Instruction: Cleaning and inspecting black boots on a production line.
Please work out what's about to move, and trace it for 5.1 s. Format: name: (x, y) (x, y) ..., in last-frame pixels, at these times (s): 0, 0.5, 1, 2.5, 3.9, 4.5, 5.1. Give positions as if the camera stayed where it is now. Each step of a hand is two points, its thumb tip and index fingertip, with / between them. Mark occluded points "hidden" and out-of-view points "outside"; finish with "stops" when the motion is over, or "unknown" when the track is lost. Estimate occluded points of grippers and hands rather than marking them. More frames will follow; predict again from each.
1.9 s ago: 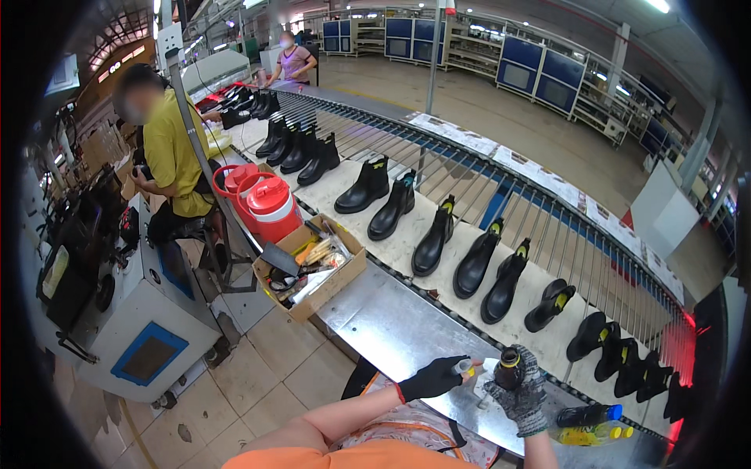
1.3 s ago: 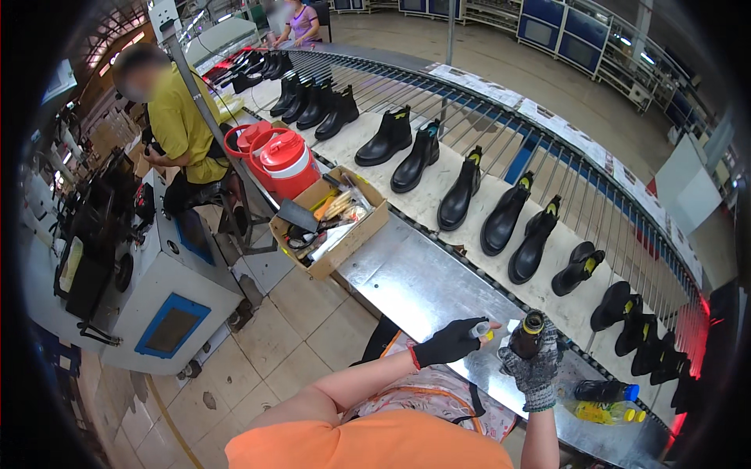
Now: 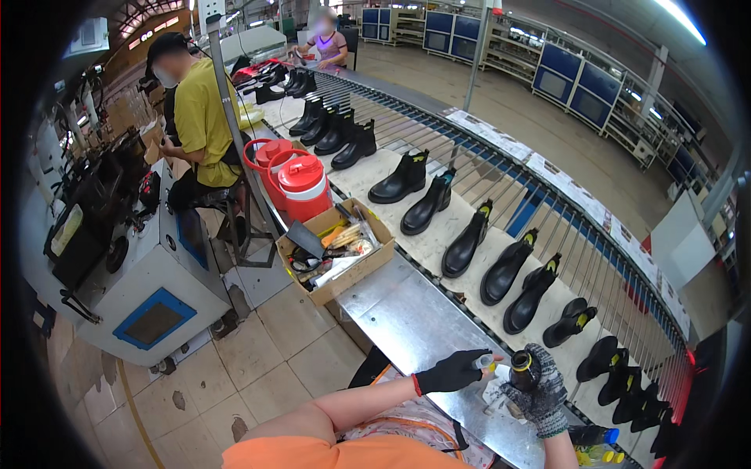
plastic bottle of black liquid: (523, 374) (524, 368) (532, 353) (530, 351) stops
yellow bottle cap: (492, 367) (492, 360) (497, 348) hidden hidden hidden hidden
syringe barrel: (482, 361) (483, 356) (487, 344) stops
left hand: (489, 373)/(498, 356) (487, 366)/(500, 348) (492, 357)/(503, 335) (490, 347)/(497, 325) stops
right hand: (500, 389)/(530, 351) (506, 380)/(531, 344) (518, 369)/(536, 330) (531, 362)/(539, 330) (539, 350)/(545, 326) (536, 352)/(544, 324) (533, 357)/(539, 322)

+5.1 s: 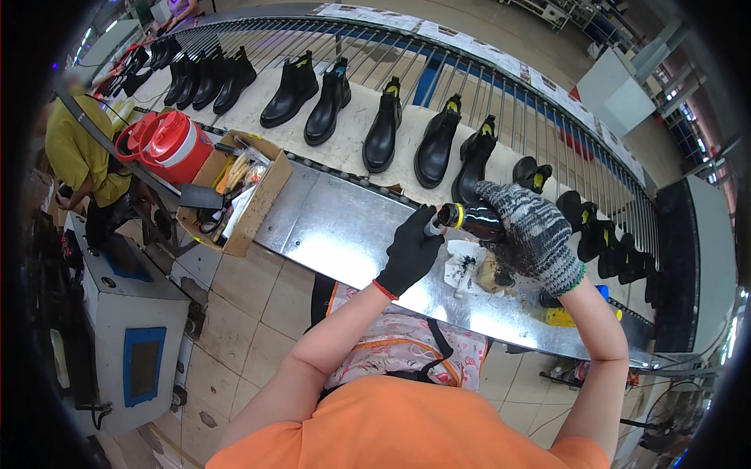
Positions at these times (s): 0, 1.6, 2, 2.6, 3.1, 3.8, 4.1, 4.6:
plastic bottle of black liquid: (483, 222) (478, 225) (469, 221) (471, 235) (468, 248) (479, 263) (469, 275) (464, 296)
yellow bottle cap: hidden hidden (424, 205) (428, 206) (466, 213) (482, 218) (481, 225) (478, 247)
syringe barrel: (434, 226) (436, 223) (432, 203) (441, 214) (445, 201) (452, 200) stops
left hand: (440, 236)/(440, 208) (437, 235)/(440, 204) (424, 225)/(429, 196) (425, 219)/(431, 191) (466, 222)/(468, 204) (474, 226)/(480, 210) (472, 232)/(480, 220) (473, 246)/(482, 240)
right hand: (492, 234)/(486, 191) (482, 251)/(480, 199) (472, 245)/(477, 198) (456, 256)/(475, 211) (441, 268)/(466, 229) (449, 277)/(476, 236) (447, 288)/(466, 245) (453, 307)/(457, 256)

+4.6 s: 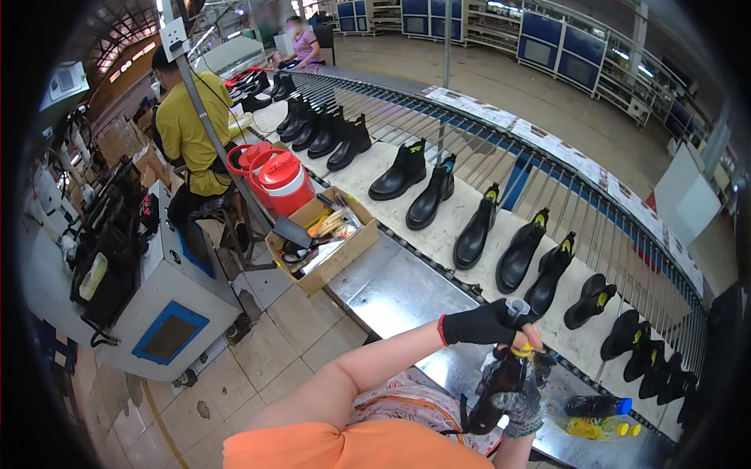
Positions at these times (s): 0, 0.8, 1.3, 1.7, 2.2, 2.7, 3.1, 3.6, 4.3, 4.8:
plastic bottle of black liquid: (500, 386) (577, 400) (576, 400) (579, 392) stops
yellow bottle cap: (522, 348) (599, 396) stops
syringe barrel: (515, 310) (481, 296) (463, 292) (459, 301) (486, 344) (520, 345) (527, 353) (530, 378) (527, 393) (514, 393)
syringe plunger: (506, 372) (506, 372) (506, 372) (506, 372) (525, 368) (548, 353) (548, 349) (545, 390) hidden hidden
left hand: (523, 348)/(533, 345) (499, 314)/(516, 298) (490, 317)/(504, 309) (477, 320)/(493, 308) (490, 351)/(495, 348) (524, 355)/(508, 354) (521, 361)/(516, 359) (525, 375)/(525, 371) (538, 296)/(545, 272) (561, 281)/(545, 260)
right hand: (489, 398)/(508, 355) (556, 397)/(583, 394) (569, 394)/(597, 408) (551, 403)/(576, 408) (505, 389)/(515, 379) (551, 373)/(563, 355) (558, 374)/(561, 357) (542, 399)/(556, 393) (509, 401)/(514, 397) (499, 397)/(499, 395)

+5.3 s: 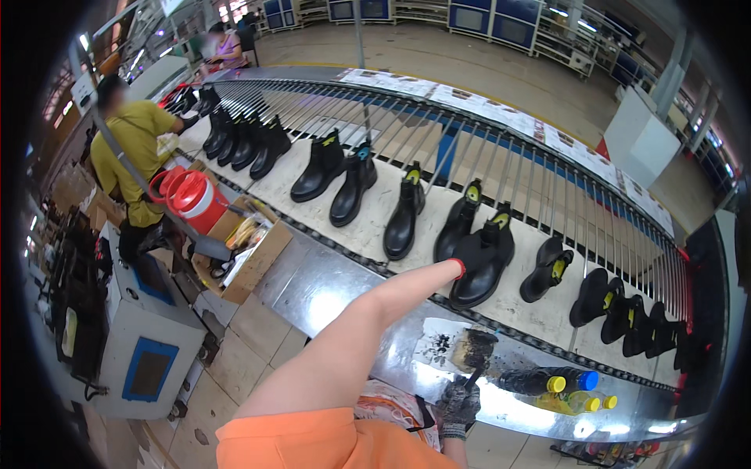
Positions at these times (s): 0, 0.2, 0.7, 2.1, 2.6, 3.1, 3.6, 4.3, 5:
syringe barrel: (475, 375) (477, 376) (476, 386) (480, 382) (481, 382) (436, 332) (406, 314) (401, 307) (374, 314)
syringe plunger: hidden hidden hidden hidden hidden (439, 380) (425, 353) (419, 332) hidden
black ankle boot: (485, 263) (451, 287) (340, 321) (315, 309) (321, 308) (355, 325) (359, 320) (355, 317) (331, 295)
left hand: (497, 253)/(489, 235) (461, 274)/(456, 248) (367, 318)/(355, 294) (300, 276)/(342, 288) (315, 291)/(354, 302) (312, 303)/(356, 314) (305, 298)/(352, 310) (302, 294)/(351, 308) (281, 248)/(321, 268)
right hand: (457, 384)/(461, 381) (461, 384)/(464, 380) (464, 396)/(465, 396) (475, 393)/(493, 382) (465, 397)/(479, 389) (444, 387)/(443, 350) (439, 363)/(411, 330) (417, 343)/(414, 322) (385, 338)/(381, 330)

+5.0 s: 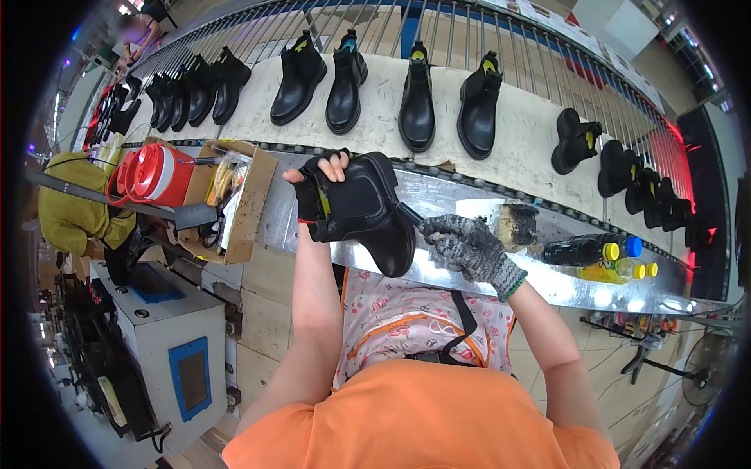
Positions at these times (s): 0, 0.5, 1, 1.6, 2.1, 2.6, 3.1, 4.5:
syringe barrel: (413, 217) (425, 241) (433, 246) (451, 236) (453, 229) (443, 236) (439, 257) (516, 249)
black ankle boot: (364, 211) (353, 208) (367, 206) (375, 209) (399, 232) (406, 235) (404, 234) (465, 190)
left hand: (278, 180)/(333, 185) (271, 165)/(315, 172) (282, 148)/(316, 160) (333, 179)/(315, 169) (385, 241)/(345, 227) (392, 267)/(364, 245) (389, 285)/(382, 263) (430, 224)/(422, 188)
right hand: (436, 241)/(425, 233) (445, 262)/(436, 254) (453, 264)/(444, 258) (465, 257)/(459, 247) (457, 251)/(456, 240) (446, 266)/(446, 247) (460, 279)/(451, 268) (500, 276)/(516, 257)

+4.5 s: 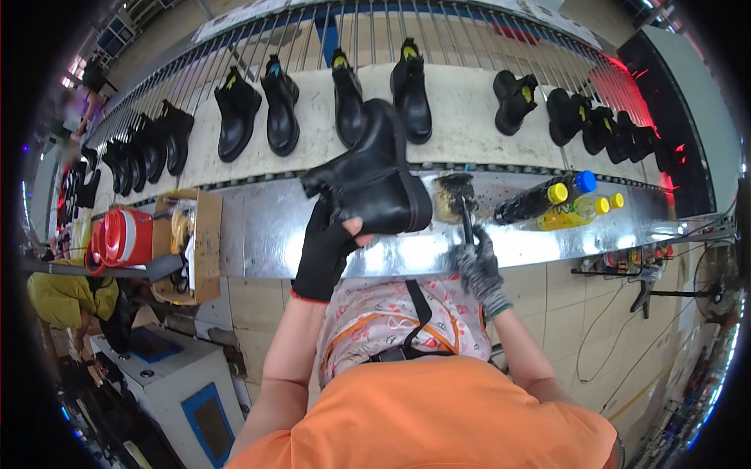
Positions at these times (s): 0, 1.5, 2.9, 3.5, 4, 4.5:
syringe barrel: (467, 220) (465, 225) (431, 207) (341, 198) (329, 201) (306, 214)
syringe plunger: hidden hidden hidden (395, 241) (379, 232) (342, 242)
black ankle boot: (375, 176) (455, 94) stops
black ankle boot: (410, 94) (370, 148) (294, 229) (302, 232) (301, 232) (283, 225)
left hand: (354, 219)/(343, 187) (379, 175)/(352, 147) (239, 196)/(270, 223) (252, 198)/(284, 231) (252, 199)/(284, 231) (217, 196)/(248, 222)
right hand: (458, 252)/(470, 229) (451, 240)/(452, 239) (442, 239)/(445, 226) (399, 239)/(357, 216) (380, 245)/(346, 219) (340, 253)/(327, 232)

